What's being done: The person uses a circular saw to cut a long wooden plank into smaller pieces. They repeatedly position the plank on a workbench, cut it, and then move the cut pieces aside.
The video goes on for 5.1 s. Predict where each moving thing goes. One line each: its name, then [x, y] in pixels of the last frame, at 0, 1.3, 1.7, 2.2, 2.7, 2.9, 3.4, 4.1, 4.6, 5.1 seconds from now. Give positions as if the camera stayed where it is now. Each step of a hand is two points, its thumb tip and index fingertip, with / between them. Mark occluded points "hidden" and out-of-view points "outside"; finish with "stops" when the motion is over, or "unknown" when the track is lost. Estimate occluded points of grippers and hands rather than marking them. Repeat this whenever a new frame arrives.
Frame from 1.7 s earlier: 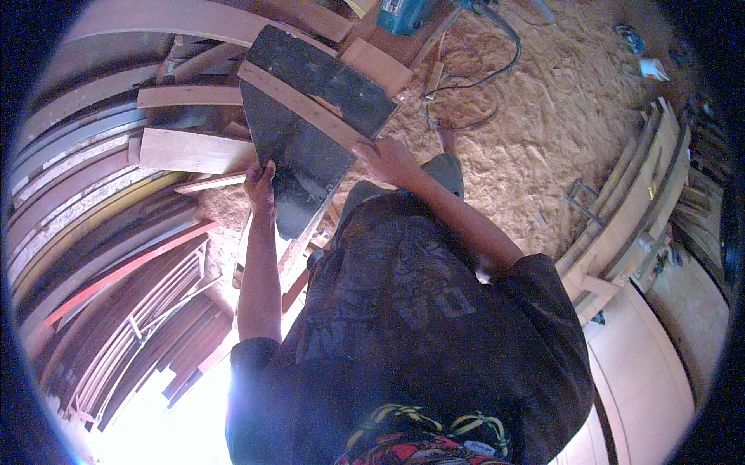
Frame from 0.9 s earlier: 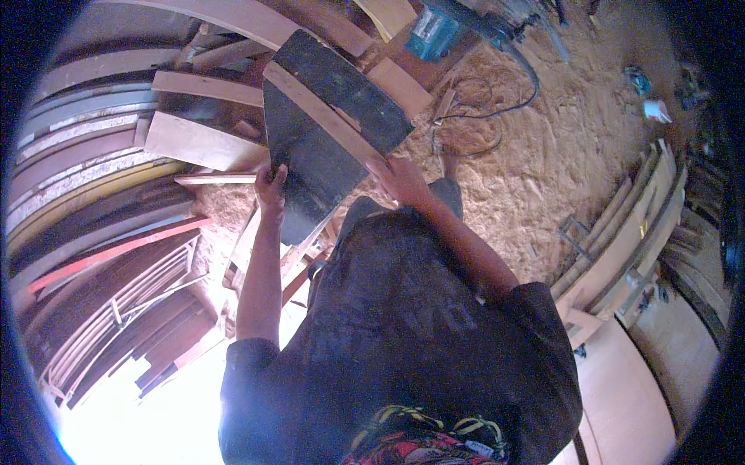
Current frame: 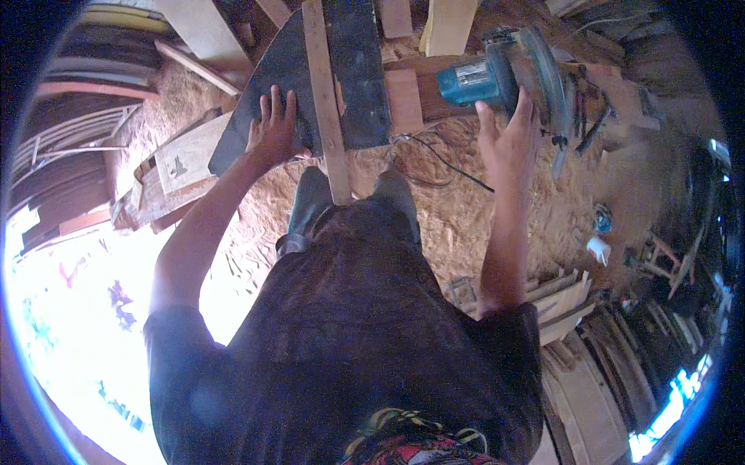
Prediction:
teal circular saw: [506, 81] [374, 203] [358, 187] [351, 154] [341, 127] [334, 113] [327, 87] [349, 7] [521, 71] [511, 74]
left hand: [307, 154]/[289, 89] [319, 146]/[301, 83] [321, 148]/[302, 86] [306, 137]/[302, 89] [311, 141]/[305, 94] [315, 145]/[305, 97] [319, 159]/[307, 110] [317, 152]/[301, 91] [311, 156]/[297, 93] [308, 158]/[294, 94]
right hand: [486, 101]/[521, 91] [363, 216]/[380, 196] [350, 204]/[363, 201] [341, 174]/[355, 174] [334, 149]/[352, 148] [329, 135]/[349, 134] [319, 99]/[341, 95] [361, 8]/outside [513, 71]/[529, 73] [495, 74]/[517, 78]

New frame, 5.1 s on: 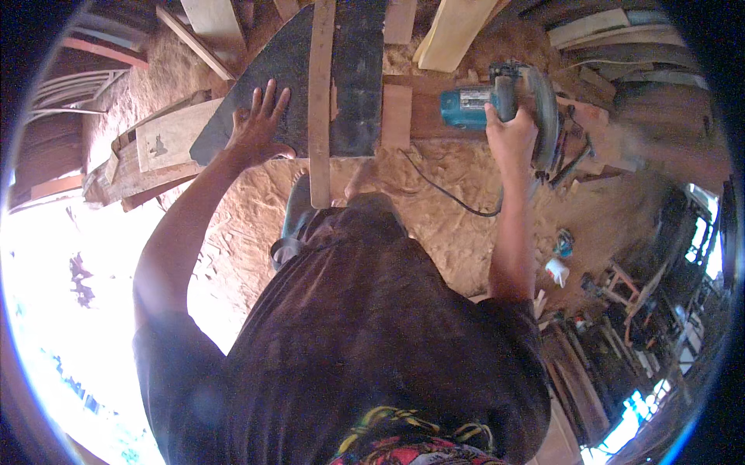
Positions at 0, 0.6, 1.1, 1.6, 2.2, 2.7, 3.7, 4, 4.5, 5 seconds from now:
black triangular saw guide with wooden handle: [312, 91] [308, 86] [309, 83] [300, 87] [302, 86] [521, 157] [582, 256] [579, 262] [583, 253] [588, 258]
wide wooden plank with tenon ends: [172, 136] [172, 136] [172, 136] [172, 136] [172, 136] [245, 120] [283, 102] [289, 97] [277, 114] [275, 110]
left hand: [290, 155]/[287, 89] [293, 151]/[289, 86] [298, 149]/[292, 84] [299, 163]/[292, 129] [230, 148]/[214, 126] [281, 151]/[269, 98] [243, 139]/[267, 73] [244, 136]/[266, 71] [266, 145]/[269, 79] [259, 132]/[253, 76]
right hand: [487, 103]/[506, 110] [384, 122]/[410, 114] [360, 146]/[369, 144] [165, 274]/[150, 251] [310, 152]/[310, 159] [478, 245]/[476, 244] [524, 297]/[521, 293] [523, 292]/[520, 290] [526, 285]/[523, 282] [528, 294]/[525, 292]

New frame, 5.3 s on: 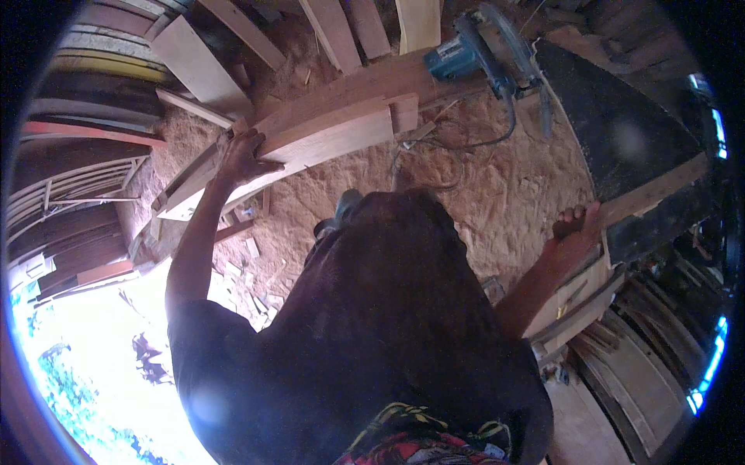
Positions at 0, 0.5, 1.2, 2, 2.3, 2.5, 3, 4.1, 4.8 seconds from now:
black triangular saw guide with wooden handle: [629, 145] [626, 124] [631, 111] [652, 210] [635, 227] [621, 219] [601, 212] [660, 146] outside
wide wooden plank with tenon ends: [291, 149] [291, 158] [290, 149] [277, 161] stops
wide wooden plank with tenon ends: [329, 33] [329, 33] [329, 33] [329, 33] outside outside outside [217, 158] [236, 140]
left hand: [280, 171]/[261, 140] [277, 178]/[262, 155] [284, 165]/[272, 138] outside outside outside outside [140, 235]/[132, 222] [182, 207]/[170, 191]
right hand: [597, 203]/[589, 208] [595, 183]/[594, 180] [614, 160]/[610, 161] [620, 250]/[608, 259] [609, 268]/[598, 277] [595, 259]/[587, 267] [574, 246]/[567, 255] [618, 198]/[614, 196] [480, 96]/[481, 72]

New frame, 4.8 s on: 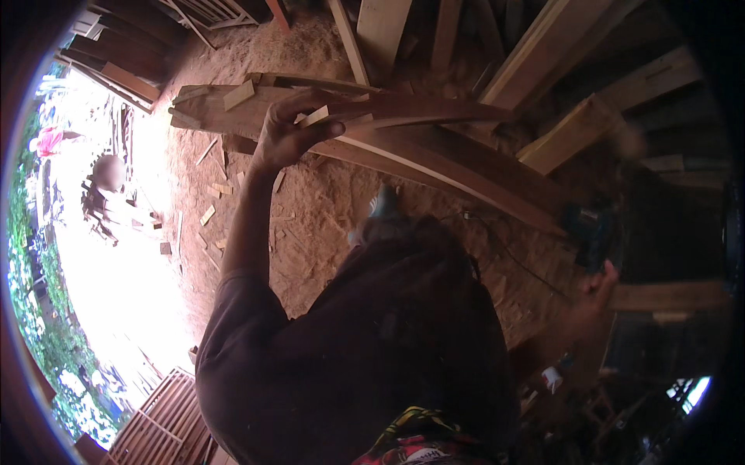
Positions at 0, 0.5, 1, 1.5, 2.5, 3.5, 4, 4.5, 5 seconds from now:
black triangular saw guide with wooden handle: [669, 273] [537, 69] [416, 40] [397, 44] [425, 32] [459, 64] [627, 178] [566, 164] [596, 193]
wide wooden plank with tenon ends: [407, 157] [407, 157] [407, 157] [407, 157] [407, 157] [408, 163] [449, 182] [443, 173] [433, 170]
wide wooden plank with tenon ends: [402, 110] [408, 109] [396, 112] [396, 95] [418, 107] [423, 140] [475, 160] [472, 158] [465, 157]
left hand: [340, 128]/[341, 101] [336, 138]/[340, 114] [344, 144]/[341, 120] [342, 95]/[328, 82] [414, 103]/[423, 127] [445, 183]/[456, 139] [425, 175]/[435, 136] [421, 170]/[438, 125] [417, 170]/[431, 123]
right hand: [591, 276]/[603, 265] [505, 135]/[518, 119] [458, 114]/[462, 91] [455, 105]/[456, 82] [471, 99]/[477, 101] [487, 133]/[492, 143] [593, 199]/[587, 202] [552, 226]/[566, 221] [563, 218]/[562, 213]

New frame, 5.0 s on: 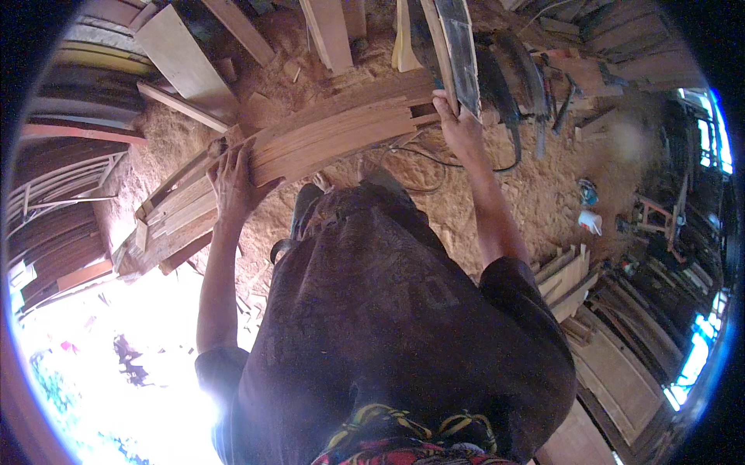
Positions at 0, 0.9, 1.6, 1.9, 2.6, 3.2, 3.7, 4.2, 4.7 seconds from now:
black triangular saw guide with wooden handle: [452, 46] [458, 54] [612, 151] [584, 110] [284, 130] [547, 103] [585, 109] [589, 125] [602, 183]
wide wooden plank with tenon ends: [305, 157] [279, 156] [297, 152] [290, 159] stops
wide wooden plank with tenon ends: [303, 134] [282, 135] [301, 126] [311, 121] [377, 89] [277, 115] [289, 109] [282, 107] [273, 124]
left hand: [278, 179]/[251, 140] [331, 146]/[329, 101] [369, 128]/[391, 95] [321, 119]/[312, 85] [198, 157]/[209, 153] [243, 119]/[232, 104] [255, 160]/[242, 101] [248, 152]/[250, 103] [232, 155]/[254, 127]
right hand: [437, 99]/[437, 94] [439, 92]/[441, 83] [553, 137]/[540, 117] [558, 142]/[533, 144] [333, 192]/[334, 202] [540, 182]/[532, 188] [573, 175]/[567, 178] [568, 187]/[563, 190] [561, 226]/[555, 229]

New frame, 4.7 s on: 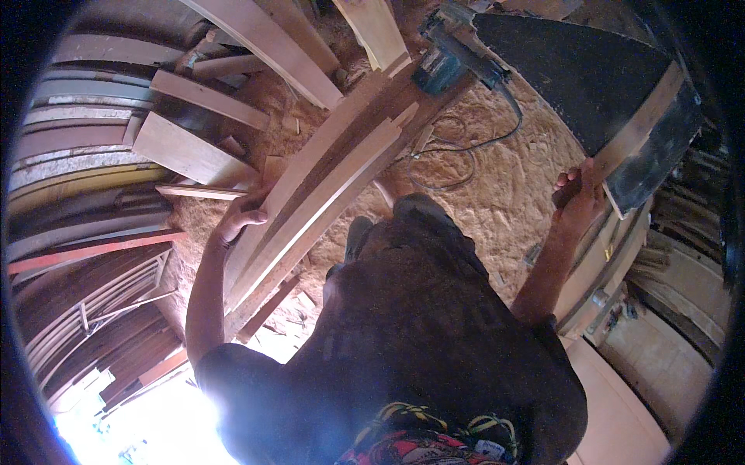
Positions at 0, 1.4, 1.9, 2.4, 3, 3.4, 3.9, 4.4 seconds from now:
black triangular saw guide with wooden handle: [605, 99] [579, 12] [603, 9] [639, 34] [416, 29] [404, 46] [395, 53] [390, 54]
wide wooden plank with tenon ends: [314, 207] [294, 232] [296, 226] [300, 230] [317, 201] stops
wide wooden plank with tenon ends: [291, 180] [282, 210] [281, 204] [287, 211] [306, 181] [302, 184] stops
left hand: [265, 220]/[275, 189] [322, 212]/[289, 176] [319, 204]/[287, 177] [316, 208]/[285, 180] [301, 230]/[270, 195] [300, 233]/[267, 199] stops
right hand: [589, 161]/[585, 167] [588, 86]/[581, 81] [570, 72]/[553, 59] [550, 81]/[544, 80] [416, 72]/[422, 69] [401, 83]/[405, 80] [396, 93]/[401, 87] [394, 95]/[398, 89]

